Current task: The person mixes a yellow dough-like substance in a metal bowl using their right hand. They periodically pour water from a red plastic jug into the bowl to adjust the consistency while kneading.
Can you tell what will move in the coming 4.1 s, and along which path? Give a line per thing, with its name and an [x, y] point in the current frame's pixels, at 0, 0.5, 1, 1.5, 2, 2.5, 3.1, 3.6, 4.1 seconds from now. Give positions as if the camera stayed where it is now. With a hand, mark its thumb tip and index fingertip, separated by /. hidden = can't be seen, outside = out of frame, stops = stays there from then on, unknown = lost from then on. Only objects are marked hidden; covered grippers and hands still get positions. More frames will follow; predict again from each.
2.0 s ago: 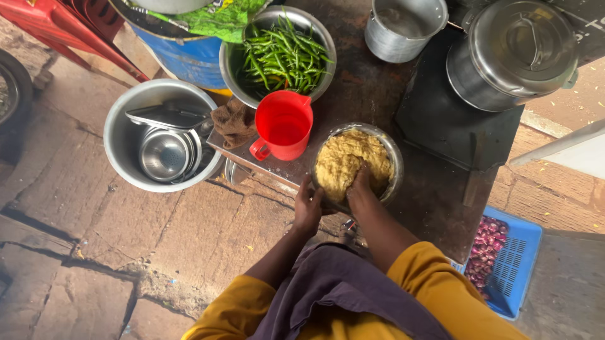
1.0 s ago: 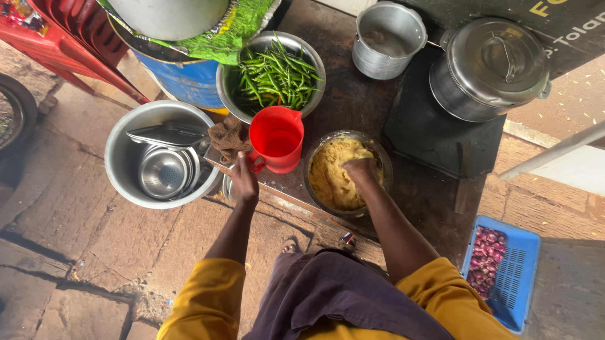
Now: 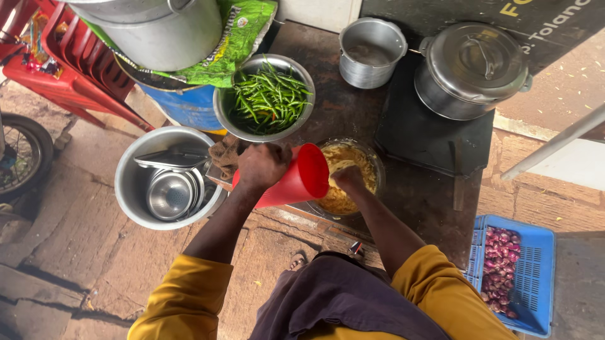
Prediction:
red plastic jug: [291, 177] [297, 171] [295, 163] [266, 151] stops
yellow dough: [344, 178] [347, 178] [340, 181] [338, 173] [332, 174] [341, 174] [337, 181] [336, 178] [330, 184]
left hand: [289, 145]/[280, 162] [310, 140]/[297, 149] [301, 133]/[284, 148] [230, 147]/[237, 155] [287, 188]/[285, 183] [300, 183]/[298, 172] [297, 185]/[295, 176] [298, 180]/[292, 172] [292, 188]/[287, 179]
right hand: [332, 175]/[338, 180] [325, 191]/[326, 181] [329, 183]/[333, 177] [324, 199]/[326, 195] [333, 172]/[339, 169] [314, 190]/[319, 184] [329, 181]/[325, 175] [318, 184]/[306, 175] [323, 181]/[337, 179]

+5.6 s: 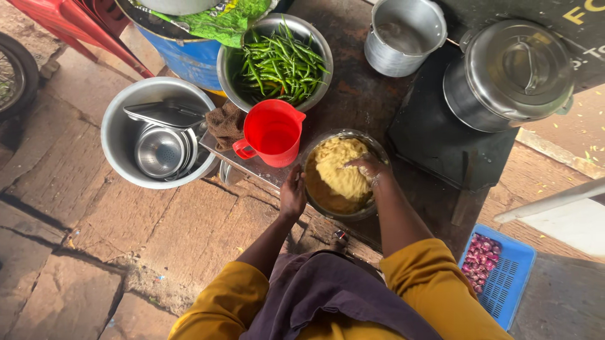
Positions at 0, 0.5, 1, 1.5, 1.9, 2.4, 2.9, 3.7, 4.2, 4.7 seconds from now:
left hand: [304, 172]/[299, 161] [294, 168]/[293, 162] [295, 177]/[292, 169] [302, 178]/[298, 169] [308, 177]/[306, 171] [303, 177]/[300, 169] [293, 171]/[293, 169] [299, 182]/[298, 173] [305, 185]/[302, 176] [302, 183]/[303, 178]
right hand: [344, 158]/[348, 168] [329, 182]/[350, 175] [334, 171]/[339, 170] [334, 173]/[339, 169] [326, 173]/[335, 164] [343, 175]/[351, 165] [327, 186]/[335, 175] [337, 176]/[345, 174] [330, 170]/[337, 168] [331, 166]/[338, 163]

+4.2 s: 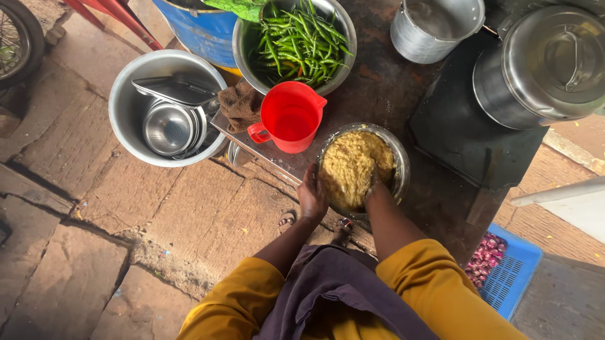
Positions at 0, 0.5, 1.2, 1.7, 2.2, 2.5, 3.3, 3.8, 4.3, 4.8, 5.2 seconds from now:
left hand: [318, 176]/[315, 166] [315, 174]/[316, 168] [316, 172]/[311, 158] [315, 174]/[311, 154] [314, 175]/[314, 159] [313, 169]/[314, 155] [319, 184]/[313, 170] [315, 172]/[314, 160] [312, 172]/[313, 160] [313, 167]/[312, 157] [314, 166]/[315, 155]
right hand: [342, 161]/[349, 159] [343, 157]/[350, 155] [347, 179]/[355, 171] [332, 183]/[339, 175] [324, 167]/[332, 161] [358, 183]/[366, 177] [333, 186]/[340, 186] [350, 171]/[361, 168] [352, 173]/[363, 171] [324, 182]/[334, 178] [355, 166]/[368, 162]

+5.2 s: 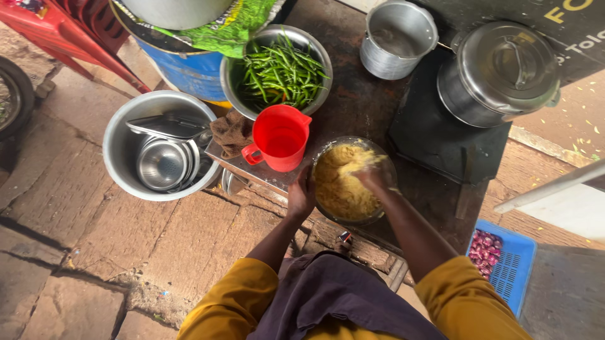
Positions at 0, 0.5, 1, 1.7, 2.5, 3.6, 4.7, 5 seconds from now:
left hand: [311, 176]/[310, 166] [315, 173]/[314, 163] [313, 170]/[311, 160] [313, 172]/[310, 163] [312, 174]/[311, 162] [314, 181]/[310, 168] [320, 184]/[320, 177] [317, 181]/[312, 174]
right hand: [350, 174]/[361, 169] [351, 185]/[353, 178] [338, 201]/[345, 192] [325, 186]/[330, 181] [347, 194]/[351, 189] [353, 178]/[357, 175] [350, 180]/[353, 178] [357, 182]/[359, 178]

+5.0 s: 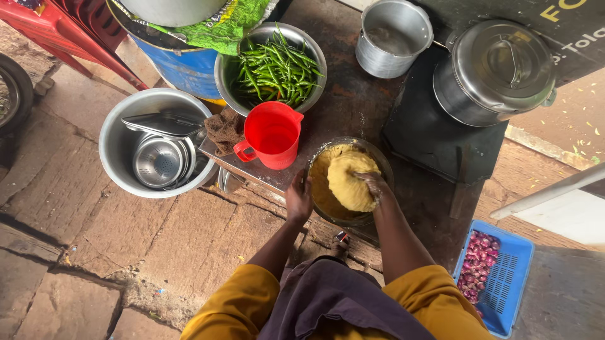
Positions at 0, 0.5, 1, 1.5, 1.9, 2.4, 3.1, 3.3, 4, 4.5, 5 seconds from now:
red plastic jug: [272, 135] [272, 135] [279, 140] [307, 160] [321, 158] [317, 158] [302, 141] [271, 131] stops
left hand: [309, 176]/[305, 170] [211, 146]/[207, 144] [242, 115]/[235, 109] [309, 126]/[304, 105] [337, 127]/[346, 105] [343, 130]/[353, 105] [278, 110]/[274, 92] [234, 123]/[225, 106] [308, 171]/[312, 168] [312, 166]/[315, 161] [309, 172]/[307, 160]
right hand: [352, 178]/[354, 175] [330, 185]/[332, 180] [349, 172]/[350, 167] [335, 168]/[336, 166] [331, 169]/[331, 167] [324, 175]/[324, 171] [340, 180]/[339, 180] [325, 197]/[325, 197] [349, 176]/[350, 179] [325, 192]/[322, 187] [350, 176]/[341, 155]

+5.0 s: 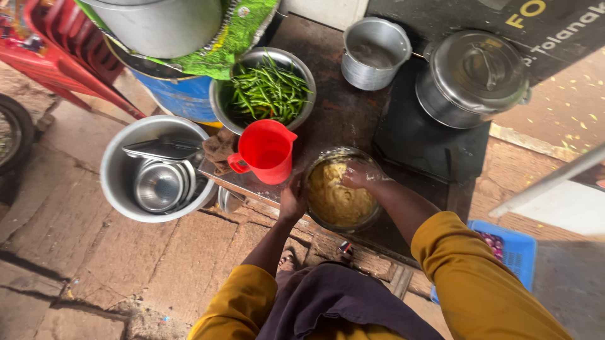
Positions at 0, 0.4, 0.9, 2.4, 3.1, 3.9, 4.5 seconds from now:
steel mixing bowl: [344, 190] [345, 193] [350, 193] [346, 191] [356, 198] stops
left hand: [307, 183]/[304, 172] [308, 190]/[305, 181] [309, 194]/[307, 185] [309, 181]/[306, 173] [315, 191]/[317, 189] [310, 186]/[309, 178] [314, 187]/[311, 179]
right hand: [346, 184]/[335, 165] [346, 197]/[344, 185] [335, 188]/[337, 178] [338, 175]/[347, 173] [338, 189]/[343, 192] [342, 186]/[348, 183] [350, 188]/[358, 185]

